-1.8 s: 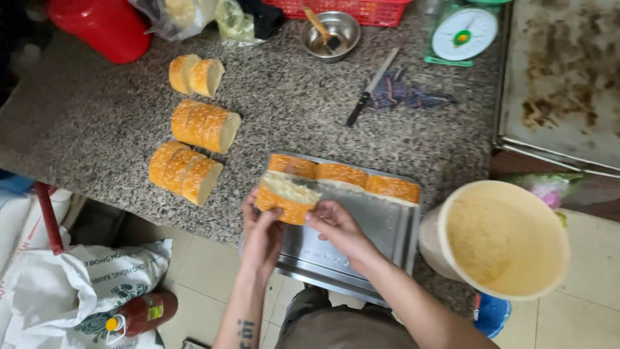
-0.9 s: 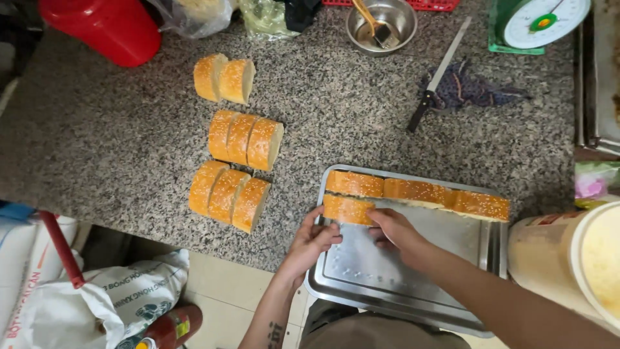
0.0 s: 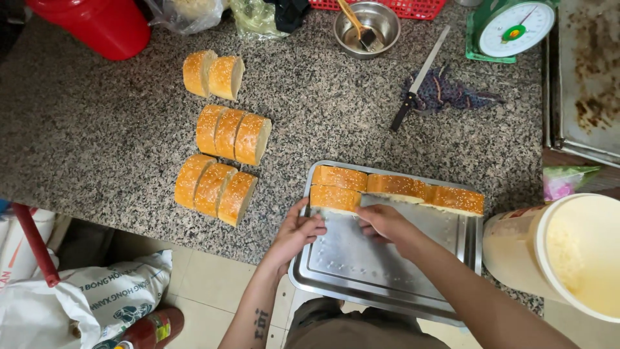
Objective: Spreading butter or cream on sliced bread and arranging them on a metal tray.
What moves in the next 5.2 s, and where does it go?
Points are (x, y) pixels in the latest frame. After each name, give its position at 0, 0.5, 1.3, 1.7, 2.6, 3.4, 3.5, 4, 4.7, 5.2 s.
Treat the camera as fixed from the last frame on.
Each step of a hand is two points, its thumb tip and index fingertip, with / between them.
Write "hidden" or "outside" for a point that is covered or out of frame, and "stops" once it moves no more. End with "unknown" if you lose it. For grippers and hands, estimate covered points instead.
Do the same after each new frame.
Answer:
sesame bread slice: (237, 198) (237, 198) (242, 192) (407, 185) (576, 239) (589, 247) (610, 242) (619, 248) (619, 259) outside
left hand: (317, 217)/(305, 201) (222, 234)/(222, 238) (245, 186)/(220, 207) (391, 182)/(350, 146) (561, 270)/(579, 224) (577, 271)/(585, 224) (602, 269)/(603, 210) (577, 261)/(597, 188) (581, 270)/(596, 202) (602, 266)/(611, 191)
right hand: (356, 211)/(364, 213) (522, 130)/(494, 130) (482, 153)/(479, 142) (488, 215)/(487, 167) outside outside outside outside outside outside

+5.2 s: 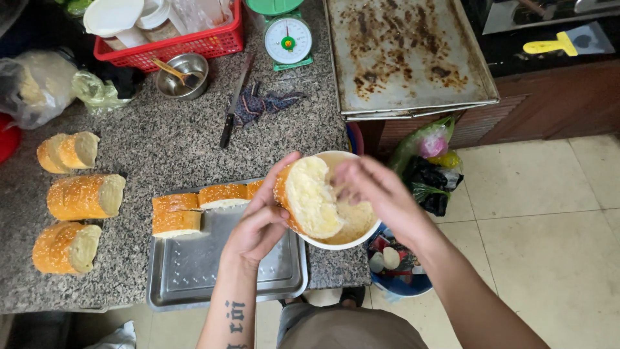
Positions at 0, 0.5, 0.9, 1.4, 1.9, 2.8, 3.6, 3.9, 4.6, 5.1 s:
sesame bread slice: (308, 198) (294, 189) (289, 189) (314, 169) (356, 182) (347, 202) (312, 184) (316, 196) (288, 199) (200, 233)
left hand: (285, 212)/(294, 150) (273, 207)/(278, 146) (270, 206)/(273, 146) (303, 202)/(286, 148) (352, 226)/(357, 134) (345, 222)/(350, 183) (302, 207)/(302, 148) (293, 218)/(303, 151) (269, 221)/(273, 161) (198, 255)/(172, 223)
right hand: (352, 165)/(337, 163) (356, 186)/(350, 179) (325, 210)/(335, 185) (321, 202)/(339, 161) (370, 181)/(360, 156) (420, 155)/(410, 151) (367, 171)/(362, 159) (346, 177)/(341, 163) (334, 194)/(328, 181) (244, 233)/(251, 208)

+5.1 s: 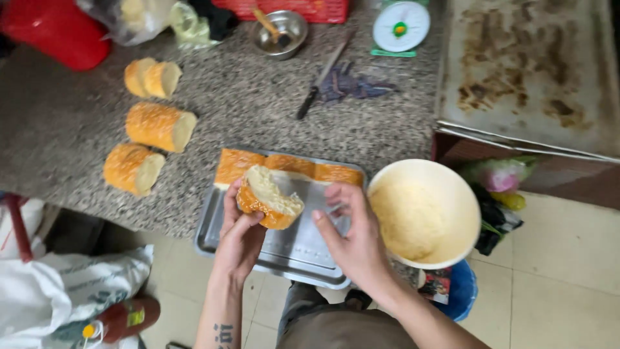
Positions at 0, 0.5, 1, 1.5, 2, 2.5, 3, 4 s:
sesame bread slice: (268, 198) (283, 200) (289, 193) (290, 193) (277, 190) stops
sesame bread slice: (142, 172) (142, 172) (142, 172) (142, 172) (142, 172) (146, 173) (152, 164) (428, 214)
left hand: (262, 217)/(244, 179) (280, 213)/(264, 196) (275, 212)/(270, 193) (277, 212)/(273, 196) (162, 189)/(167, 188) (130, 172)/(144, 188) (145, 162)/(125, 165) (417, 245)/(440, 189)
right hand: (317, 213)/(330, 190) (301, 199)/(312, 203) (307, 188)/(318, 197) (309, 188)/(322, 198) (308, 183)/(312, 187) (289, 166)/(286, 164) (287, 170)/(284, 164) (533, 209)/(546, 194)

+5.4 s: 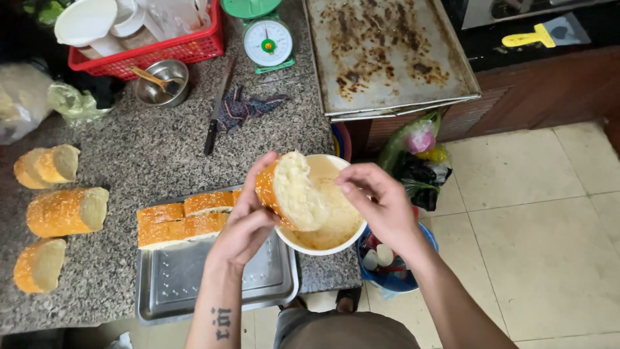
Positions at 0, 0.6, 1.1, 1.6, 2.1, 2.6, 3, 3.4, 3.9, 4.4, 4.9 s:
sesame bread slice: (291, 191) (296, 191) (358, 183) (326, 191) (339, 201) (332, 196) (307, 196) (299, 198) (297, 196) (303, 202) (293, 210)
left hand: (277, 220)/(275, 156) (282, 223)/(271, 157) (335, 232)/(312, 165) (327, 226)/(334, 167) (332, 231)/(343, 187) (332, 228)/(336, 184) (287, 220)/(288, 161) (278, 221)/(279, 162) (279, 220)/(278, 162) (281, 229)/(280, 168) (272, 236)/(274, 174)
right hand: (342, 189)/(341, 173) (342, 188)/(346, 161) (374, 180)/(371, 149) (378, 166)/(382, 151) (395, 167)/(394, 160) (391, 169)/(386, 165) (343, 186)/(339, 174) (332, 209)/(326, 200) (325, 209)/(323, 208) (321, 198)/(326, 194) (334, 192)/(325, 181)

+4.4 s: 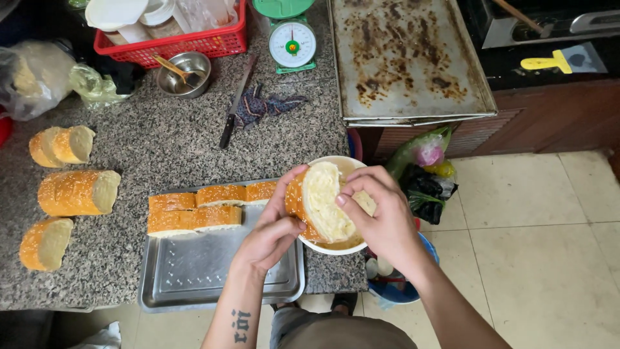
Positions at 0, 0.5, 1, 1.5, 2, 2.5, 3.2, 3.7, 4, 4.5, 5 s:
sesame bread slice: (320, 202) (310, 208) (293, 208) (251, 230) (239, 237) (278, 224) (284, 217) (261, 214) stops
sesame bread slice: (100, 192) (100, 192) (100, 192) (100, 192) (100, 192) (100, 192) (100, 192) (100, 192) (100, 192) (114, 187) (107, 180)
left hand: (297, 226)/(299, 166) (288, 232)/(293, 171) (274, 232)/(276, 171) (232, 267)/(230, 202) (237, 257)/(210, 232) (267, 247)/(260, 227) (272, 244)/(266, 222) (258, 244)/(254, 219) (150, 228)/(151, 215) (96, 192)/(121, 201) (105, 178)/(92, 197)
right hand: (340, 198)/(345, 195) (351, 193)/(343, 182) (354, 186)/(350, 180) (266, 218)/(253, 202) (273, 254)/(279, 240) (301, 228)/(304, 222) (300, 222)/(315, 216) (286, 226)/(310, 213) (249, 201)/(256, 186) (225, 173)/(226, 165) (245, 174)/(246, 169)

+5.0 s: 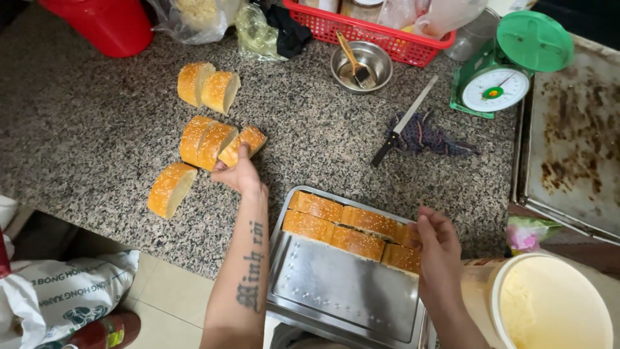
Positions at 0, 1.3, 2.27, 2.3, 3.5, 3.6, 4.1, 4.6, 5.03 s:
sesame bread slice: (242, 146) (613, 334) (558, 323) (564, 326) outside outside outside outside outside
left hand: (246, 145)/(223, 159) outside/(595, 290) (521, 331)/(542, 294) (525, 332)/(545, 292) (531, 338)/(558, 274) (530, 337)/(557, 273) (532, 340)/(562, 274) outside/(566, 266) outside
right hand: (424, 222)/(419, 212) outside outside outside (589, 329)/outside (603, 327)/outside outside outside outside

